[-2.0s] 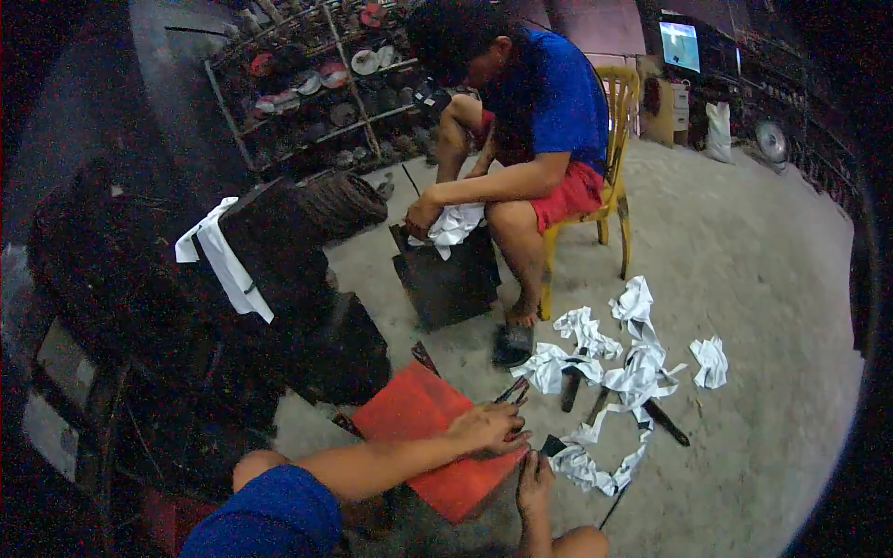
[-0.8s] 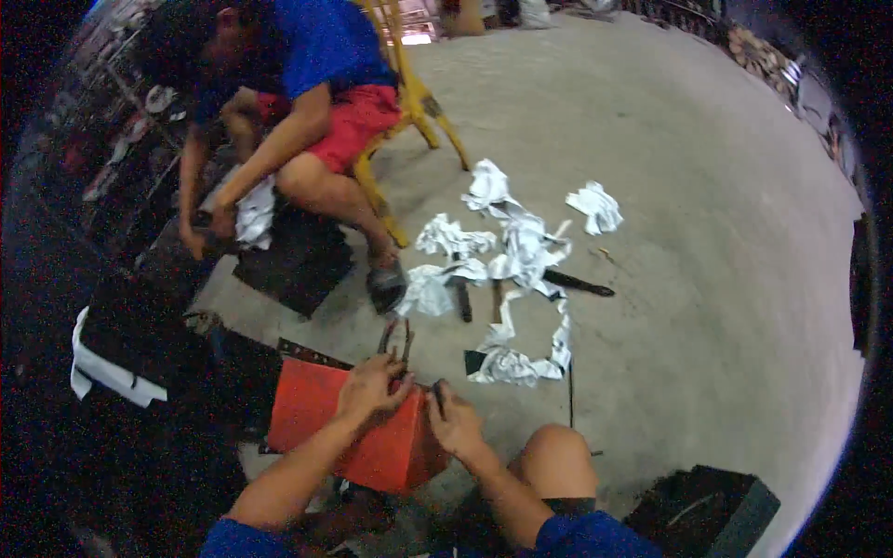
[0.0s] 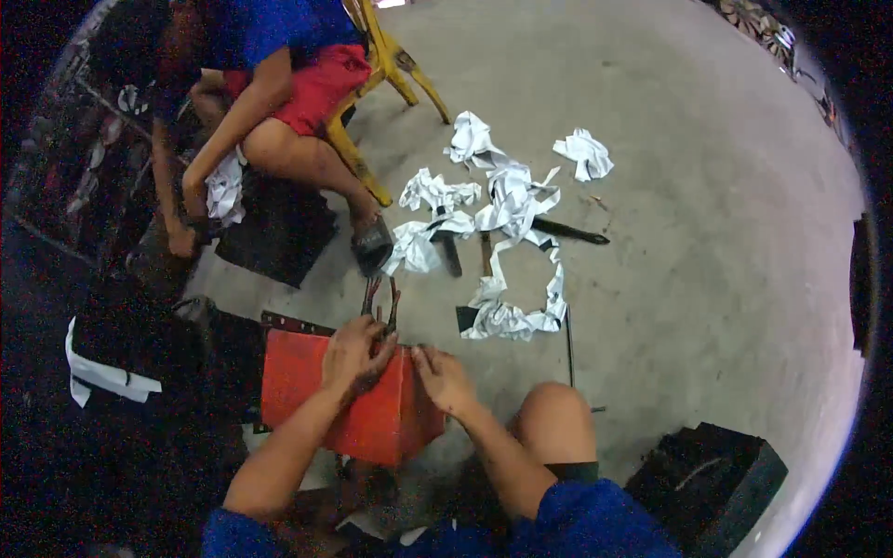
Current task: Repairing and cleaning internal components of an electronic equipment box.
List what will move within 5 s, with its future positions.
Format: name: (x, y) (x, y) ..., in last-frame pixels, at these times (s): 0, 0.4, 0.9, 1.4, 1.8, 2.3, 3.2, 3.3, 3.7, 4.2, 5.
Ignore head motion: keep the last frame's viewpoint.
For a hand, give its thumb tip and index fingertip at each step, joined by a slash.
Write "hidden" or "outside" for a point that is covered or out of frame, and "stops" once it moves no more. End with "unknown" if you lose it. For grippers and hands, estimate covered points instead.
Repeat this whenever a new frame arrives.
right hand: (416, 358)/(421, 358) (413, 361)/(423, 354) (411, 364)/(419, 353) (415, 362)/(423, 350) (424, 355)/(422, 364) (428, 357)/(435, 348) (549, 296)/(556, 282) (543, 294)/(551, 285) (544, 294)/(548, 286) (568, 307)/(561, 304) (535, 296)/(541, 297)

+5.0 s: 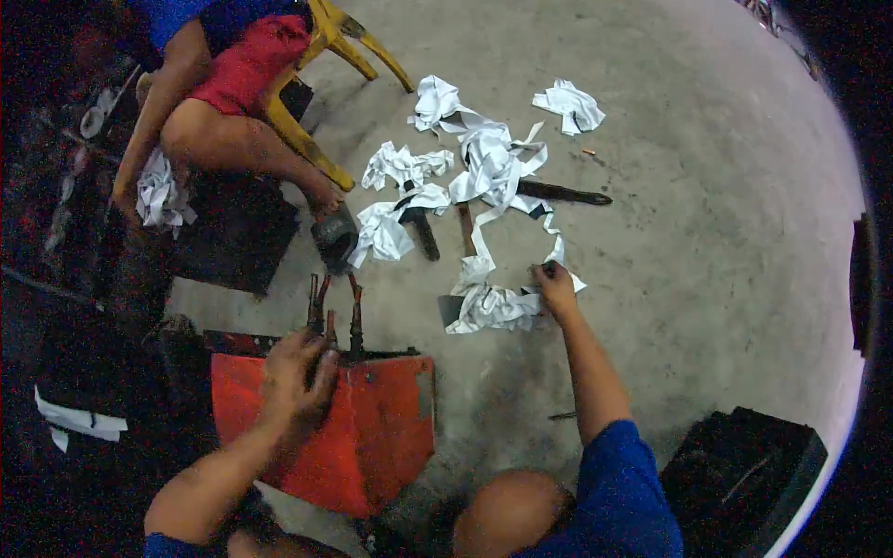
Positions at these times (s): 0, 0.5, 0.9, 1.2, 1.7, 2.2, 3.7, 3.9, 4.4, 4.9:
red metal equipment box: (328, 425) (328, 429) (299, 427) (294, 403) (318, 377) (311, 377) (318, 404) (309, 415) (308, 401) (304, 391)
small metal wrench: (547, 268) (532, 309) (499, 339) (468, 312) hidden hidden (449, 411) (445, 411) (433, 399) (429, 385)
left hand: (330, 356)/(324, 343) (339, 362)/(330, 341) (296, 410)/(278, 378) (208, 418)/(201, 404) (201, 403)/(208, 399) (202, 365)/(196, 357) (222, 338)/(208, 315) (214, 352)/(199, 329) (217, 338)/(204, 316) (221, 328)/(210, 308)
right hand: (531, 274)/(538, 275) (541, 308)/(530, 310) (502, 342)/(499, 342) (468, 316)/(468, 317) (423, 294)/(421, 297) (448, 322)/(442, 320) (435, 408)/(446, 399) (433, 409)/(444, 399) (427, 402)/(431, 393) (426, 385)/(437, 383)

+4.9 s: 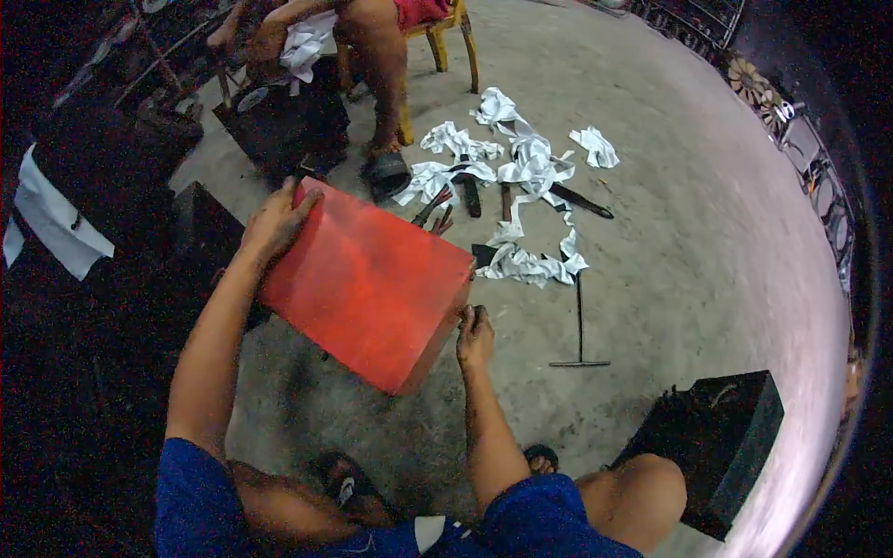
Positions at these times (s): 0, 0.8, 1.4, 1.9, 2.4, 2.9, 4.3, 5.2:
red metal equipment box: (368, 285) (355, 270) (365, 260) (367, 253) (361, 256) stops
left hand: (317, 193)/(288, 179) (309, 191)/(284, 179) (323, 190)/(303, 177) (329, 184)/(315, 174) (323, 186)/(310, 172) (321, 186)/(305, 167) (326, 183)/(311, 170) (320, 187)/(305, 177)
right hand: (467, 310)/(471, 314) (456, 301)/(449, 311) (466, 297)/(458, 297) (464, 301)/(458, 297) (469, 296)/(464, 295) (452, 296)/(453, 297) (463, 291)/(459, 303) (454, 295)/(450, 306)

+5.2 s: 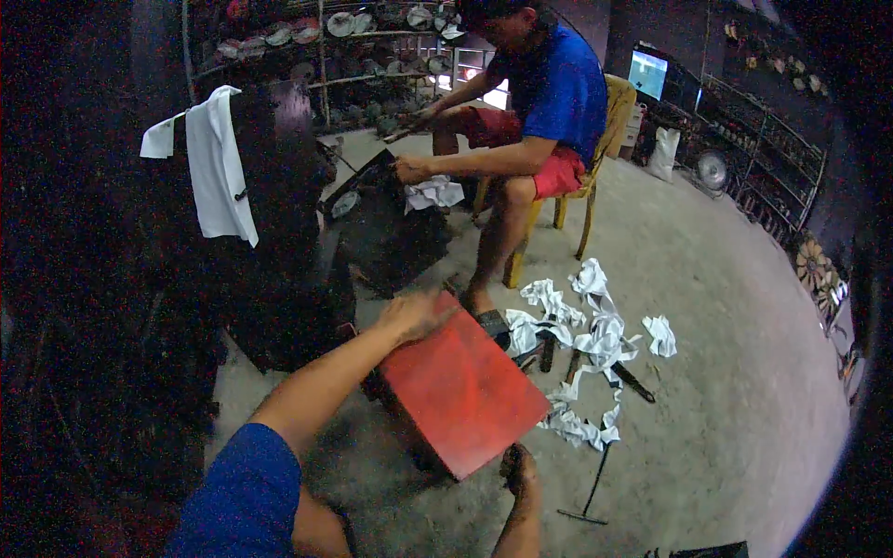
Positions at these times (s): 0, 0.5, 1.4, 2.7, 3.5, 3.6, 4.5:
red metal equipment box: (460, 385) (463, 382) (459, 405) (477, 457) (481, 449) (480, 450) (467, 446)
small metal wrench: hidden hidden (511, 455) (520, 521) (524, 536) (518, 545) (505, 556)
left hand: (450, 313)/(433, 292) (455, 309)/(436, 290) (453, 309)/(425, 286) (478, 364)/(446, 332) (472, 371)/(449, 339) (474, 369)/(447, 339) (464, 368)/(435, 333)
right hand: (516, 440)/(509, 448) (518, 439)/(509, 443) (517, 459)/(507, 463) (519, 518)/(520, 519) (519, 536)/(522, 530) (514, 545)/(516, 539) outside/(504, 551)

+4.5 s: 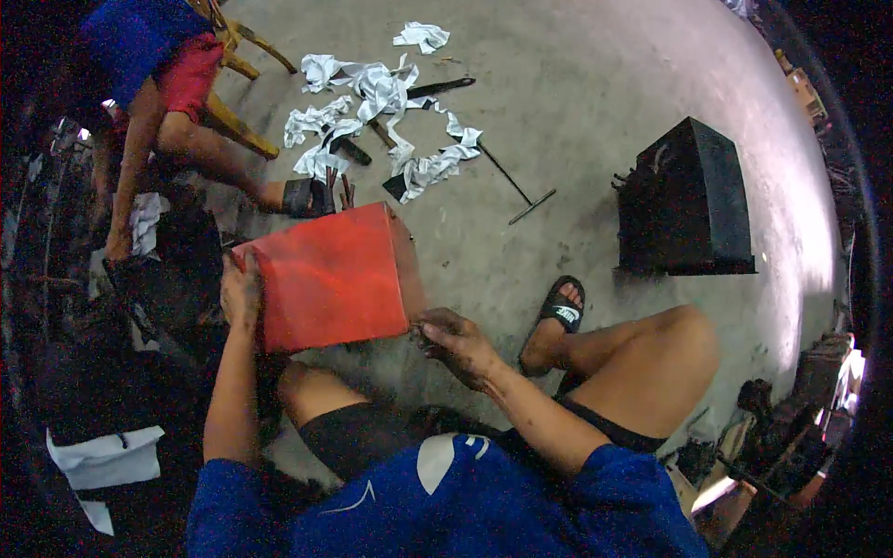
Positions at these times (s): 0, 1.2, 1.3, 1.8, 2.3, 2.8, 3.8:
red metal equipment box: (332, 278) (323, 274) (313, 276) (313, 261) stops
left hand: (250, 250)/(229, 254) (247, 244)/(227, 250) (233, 249)/(227, 253) (252, 230)/(234, 236) stops
right hand: (425, 326)/(420, 321) (415, 307)/(421, 311) (398, 310)/(406, 310) (396, 299)/(403, 302) (407, 307)/(413, 304) (410, 310)/(417, 311) (406, 304)/(412, 303)

